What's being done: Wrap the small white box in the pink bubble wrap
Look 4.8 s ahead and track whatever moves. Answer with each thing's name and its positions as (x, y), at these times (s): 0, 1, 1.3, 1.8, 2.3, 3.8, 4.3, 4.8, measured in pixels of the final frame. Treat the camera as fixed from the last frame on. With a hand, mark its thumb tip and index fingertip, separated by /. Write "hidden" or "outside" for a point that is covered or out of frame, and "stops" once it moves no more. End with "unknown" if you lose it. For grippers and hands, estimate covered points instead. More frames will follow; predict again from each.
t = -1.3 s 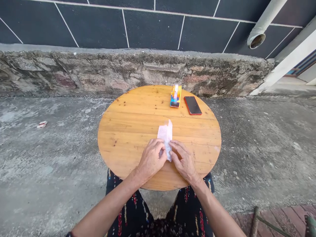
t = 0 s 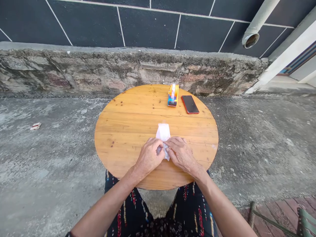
left hand: (160, 149)/(163, 149) (161, 146)/(165, 147) (162, 145)/(165, 147) (161, 144)/(164, 147) (161, 144)/(164, 146) (155, 140)/(153, 142) (155, 156)/(157, 134) (160, 149)/(164, 139)
right hand: (167, 148)/(161, 144) (166, 158)/(163, 145) (166, 157)/(163, 145) stops

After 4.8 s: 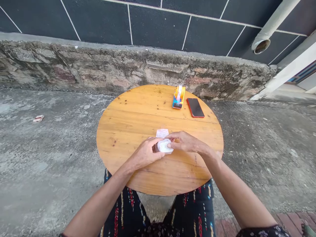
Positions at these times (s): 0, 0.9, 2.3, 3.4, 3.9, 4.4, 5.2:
left hand: (164, 153)/(168, 142) (160, 138)/(162, 135) (164, 141)/(164, 132) (164, 141)/(163, 131) (165, 141)/(166, 129) (165, 140)/(167, 131) (165, 139)/(166, 135)

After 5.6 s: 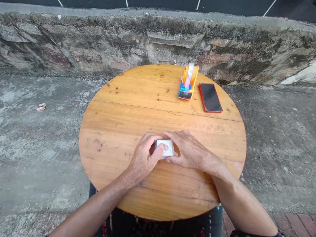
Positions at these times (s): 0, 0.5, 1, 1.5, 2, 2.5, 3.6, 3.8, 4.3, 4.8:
left hand: (162, 145)/(166, 140) (164, 151)/(164, 132) (161, 151)/(162, 135) (156, 148)/(156, 131) (162, 151)/(163, 139) stops
right hand: (168, 155)/(162, 138) (172, 153)/(168, 126) (174, 148)/(168, 127) (178, 152)/(173, 126) (174, 127)/(172, 126) (168, 127)/(168, 131) (169, 136)/(165, 140) (169, 139)/(162, 141) (168, 140)/(160, 141) (172, 139)/(163, 139)

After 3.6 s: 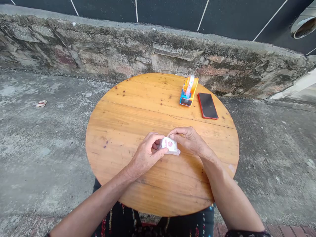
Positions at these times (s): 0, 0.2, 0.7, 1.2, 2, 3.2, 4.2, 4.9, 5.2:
left hand: (164, 148)/(166, 139) (165, 149)/(166, 139) (165, 149)/(166, 139) (165, 148)/(166, 138) (164, 150)/(167, 139) (163, 153)/(163, 133) (163, 153)/(166, 134) (163, 152)/(165, 134) (161, 154)/(163, 132)
right hand: (171, 136)/(167, 140) (171, 138)/(165, 141) (171, 140)/(163, 140) (174, 139)/(166, 138) (178, 141)/(171, 140) (179, 159)/(173, 132) (175, 153)/(170, 135) (173, 156)/(166, 137) (177, 149)/(172, 129)

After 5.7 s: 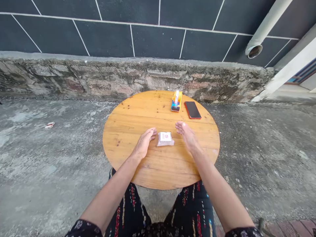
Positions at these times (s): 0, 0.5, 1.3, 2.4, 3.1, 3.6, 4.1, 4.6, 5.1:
left hand: (153, 130)/(156, 128) (157, 128)/(162, 126) (152, 129)/(158, 126) (158, 142)/(161, 133) (155, 146)/(157, 136) (158, 147)/(158, 134) (156, 142)/(159, 139) (157, 141)/(159, 140) (157, 140)/(159, 143)
right hand: (182, 123)/(176, 122) (173, 124)/(166, 121) (184, 124)/(172, 121) (170, 145)/(169, 132) (175, 150)/(175, 141) (171, 150)/(171, 140) (175, 141)/(174, 139) (167, 140)/(167, 135) (173, 138)/(173, 137)

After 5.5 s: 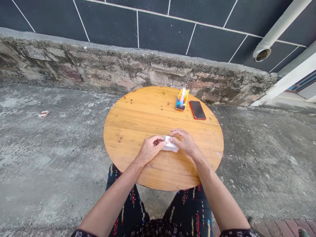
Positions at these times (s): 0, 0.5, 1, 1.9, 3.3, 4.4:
pink bubble wrap sheet: (171, 144) (171, 144) (170, 140) (170, 141) (170, 154) (173, 146)
small white box: (170, 142) (171, 145) (169, 146) (168, 152) hidden (169, 157)
left hand: (166, 143)/(166, 142) (168, 146)/(165, 143) (168, 146)/(160, 145) (165, 141)/(164, 135) (170, 138)/(168, 139) (167, 123)/(163, 123)
right hand: (171, 138)/(171, 136) (173, 130)/(173, 133) (176, 122)/(175, 125) (176, 109)/(176, 112) (172, 142)/(177, 144) (187, 123)/(188, 128)

